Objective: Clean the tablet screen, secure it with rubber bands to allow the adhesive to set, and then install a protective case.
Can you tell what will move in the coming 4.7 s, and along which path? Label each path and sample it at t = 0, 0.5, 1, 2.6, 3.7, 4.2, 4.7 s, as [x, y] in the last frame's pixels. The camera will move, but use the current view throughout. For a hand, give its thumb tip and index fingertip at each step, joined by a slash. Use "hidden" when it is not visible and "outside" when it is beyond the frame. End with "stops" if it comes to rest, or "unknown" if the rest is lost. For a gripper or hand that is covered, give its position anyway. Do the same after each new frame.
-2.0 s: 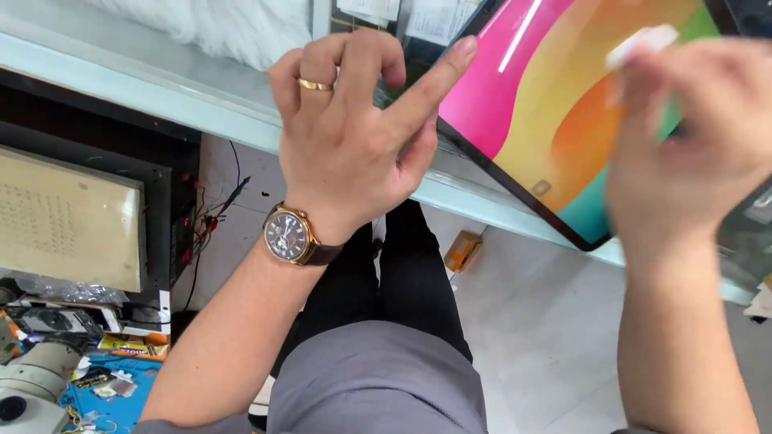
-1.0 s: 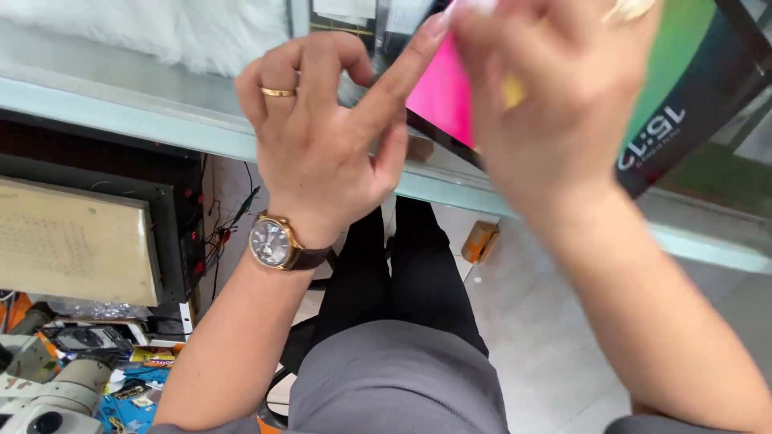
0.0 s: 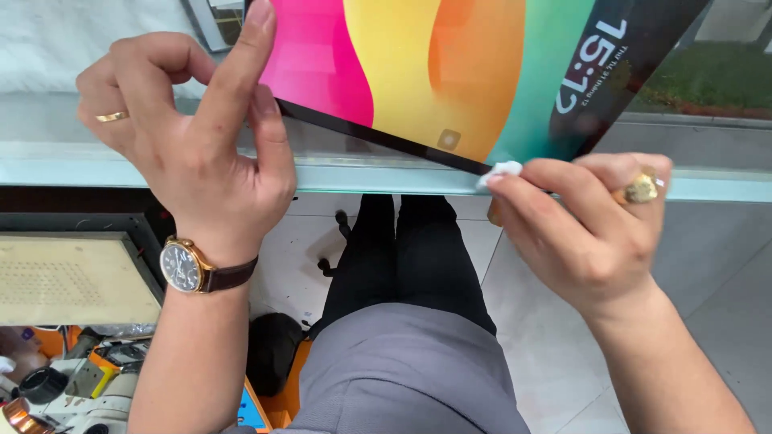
tablet with colorful screen: [464, 48] [446, 45] [438, 48] [456, 42] stops
small white wipe: [499, 174] [566, 169] [634, 164] hidden [532, 154] [356, 162] [412, 276]
left hand: [241, 90]/[258, 6] [338, 154]/[336, 95] [451, 132]/[469, 79] [400, 182]/[471, 98] [295, 97]/[222, 37] unknown
right hand: [501, 164]/[499, 181] [700, 156]/[708, 157] [614, 166]/[645, 185] [376, 218]/[377, 209] [531, 154]/[538, 159] [384, 164]/[362, 170] [415, 282]/[436, 277]

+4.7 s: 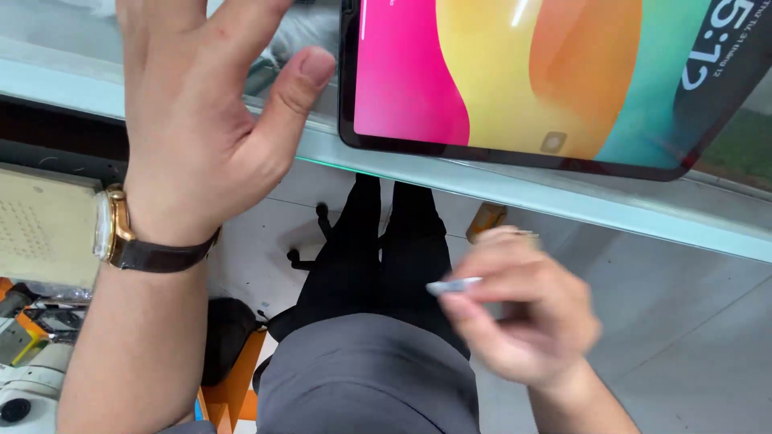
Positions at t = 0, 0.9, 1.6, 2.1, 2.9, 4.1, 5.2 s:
tablet with colorful screen: [543, 48] [543, 48] [543, 48] [543, 48] [537, 25] [598, 24] [598, 24]
small white wipe: [452, 286] [487, 157] [414, 108] [473, 156] [746, 217] outside outside
right hand: [455, 293]/[479, 291] [495, 151]/[498, 158] [394, 92]/[418, 103] [473, 146]/[495, 164] outside outside outside

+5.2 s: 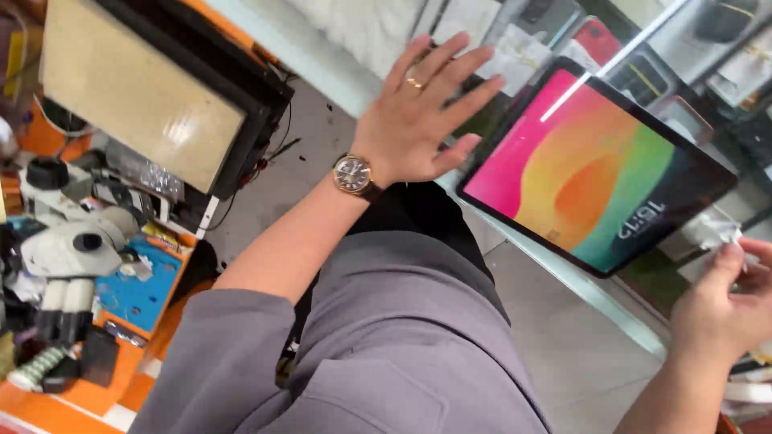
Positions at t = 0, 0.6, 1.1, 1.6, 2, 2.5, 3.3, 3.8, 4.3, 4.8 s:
tablet with colorful screen: [594, 171] [592, 156] [594, 239] [609, 276] [607, 198] [568, 158] [565, 158] [583, 165] [563, 277] [583, 299]
small white wipe: [719, 229] [729, 226] [740, 224] stops
left hand: [480, 137]/[501, 75] [501, 165]/[488, 88] [656, 329]/[694, 206] outside [566, 222]/[558, 157] [505, 135]/[514, 88] [522, 139]/[516, 85] [529, 131]/[536, 74] [613, 226]/[654, 172] outside
right hand: [738, 247]/[735, 246] [684, 269]/[698, 251] [674, 259]/[661, 240] [653, 257]/[642, 239] [663, 269]/[654, 248] outside outside outside outside outside

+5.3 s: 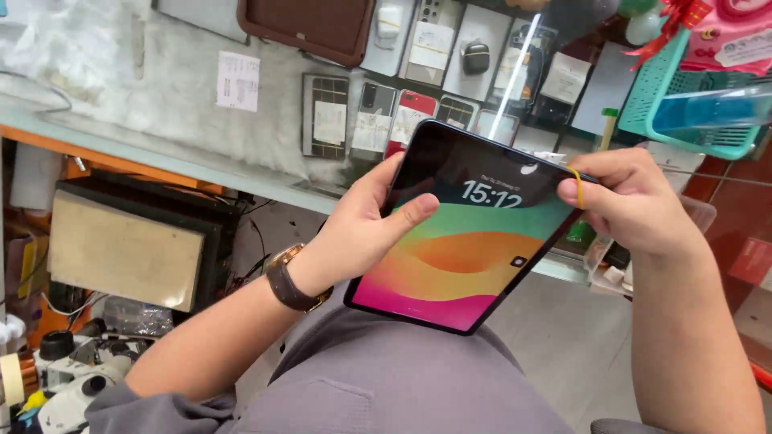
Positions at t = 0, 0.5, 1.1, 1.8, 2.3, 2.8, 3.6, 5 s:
tablet with colorful screen: [464, 235] [401, 276] [386, 264] [306, 192] [305, 205] [324, 181] [331, 169] [329, 175]
yellow rubber band: [579, 189] [525, 219] [441, 257] [285, 137] [270, 145] [303, 126] [291, 114] [301, 123]
yellow rubber band: hidden hidden hidden hidden [706, 235] [717, 247] [494, 170] hidden
left hand: [433, 199]/[448, 160] [449, 246]/[453, 233] [394, 225]/[417, 211] [251, 156]/[261, 119] [256, 166]/[272, 145] [284, 154]/[290, 120] [264, 150]/[263, 130] [263, 162]/[262, 147]
right hand: [560, 185]/[578, 210] [504, 269]/[505, 220] [463, 303]/[453, 294] [675, 237]/[658, 227] [707, 245]/[715, 255] [720, 256]/[725, 261] [508, 172]/[504, 167] [489, 148]/[488, 147]

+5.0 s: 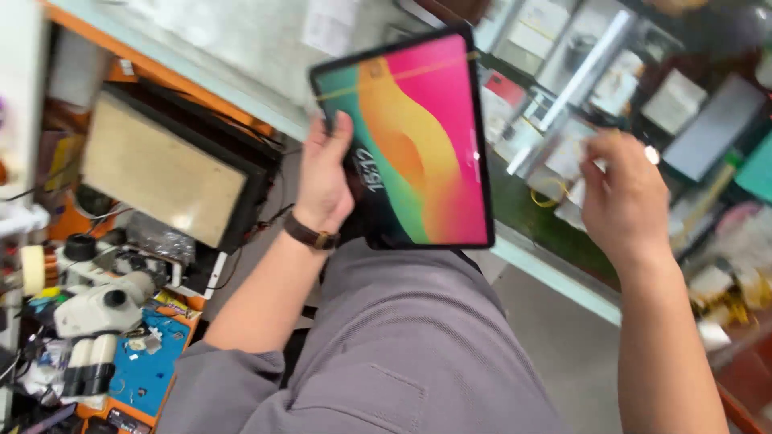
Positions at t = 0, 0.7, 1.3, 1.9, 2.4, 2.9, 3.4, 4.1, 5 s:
tablet with colorful screen: [408, 145] [494, 192] [461, 121] [648, 286] [582, 316] [585, 345] [534, 242] [428, 164] [441, 171]
yellow rubber band: [396, 77] [501, 136] [434, 38] [450, 190] [465, 321] [455, 324] [434, 293] [412, 248] [397, 249]
yellow rubber band: hidden hidden [590, 227] outside [656, 264] [560, 260] [532, 241] [419, 195] [416, 202]
yellow rubber band: [549, 193] [549, 193] [549, 193] [549, 193] [549, 193] [549, 193] [549, 193] [549, 193] [540, 214]
left hand: [343, 112]/[344, 94] [433, 152]/[442, 124] [376, 101]/[383, 75] [548, 278]/[602, 202] [529, 278]/[539, 252] [530, 299]/[598, 235] [458, 233]/[469, 185] [392, 177]/[388, 161] [388, 183]/[394, 153]
right hand: [590, 158]/[592, 157] [686, 212]/[680, 214] [582, 243]/[572, 221] [735, 336]/[744, 319] [640, 272]/[652, 249] [549, 289]/[629, 265] [619, 305]/[707, 324] [584, 230]/[586, 219] [592, 205]/[578, 212]

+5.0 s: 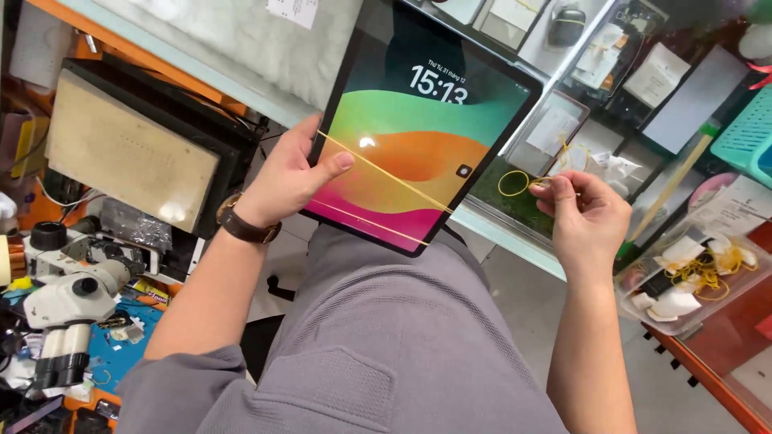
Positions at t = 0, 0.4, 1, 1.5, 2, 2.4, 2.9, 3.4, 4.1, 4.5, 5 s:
tablet with colorful screen: [410, 139] [474, 199] [501, 228] [512, 226] [522, 230] [493, 214] [420, 164] [398, 141] [446, 167] [449, 174] [448, 183]
yellow rubber band: [368, 222] [379, 248] [410, 247] [415, 241] [418, 280] [404, 279] [404, 253] [398, 221] [420, 237] [412, 245] [416, 253]
yellow rubber band: [386, 172] [424, 220] [463, 234] [469, 229] [486, 271] [456, 259] [416, 209] [404, 180] [437, 203] [433, 215] [435, 224]
yellow rubber band: [515, 183] [538, 181] [582, 176] [633, 171] [586, 118] [538, 149] [434, 103] [400, 92] [457, 118] [461, 134] [457, 145]
yellow rubber band: [564, 154] [564, 154] [564, 154] [564, 154] [564, 154] [564, 154] [564, 154] [564, 154] [580, 145] [577, 148] [637, 136]
left hand: [355, 152]/[361, 121] [416, 198]/[386, 178] [459, 171]/[509, 170] [480, 199]/[510, 169] [535, 195]/[570, 83] [483, 177]/[505, 123] [376, 121]/[361, 67] [354, 111]/[333, 76] [398, 132]/[385, 89] [399, 144]/[394, 109] [397, 147]/[395, 111]
right hand: [567, 172]/[553, 180] [572, 133]/[564, 114] [609, 187]/[609, 186] [618, 172]/[600, 168] [567, 124]/[588, 137] [574, 185]/[648, 185] [638, 160]/[602, 139] [575, 155]/[584, 142] [582, 148]/[582, 153] [583, 144]/[580, 145] [638, 145]/[606, 160]

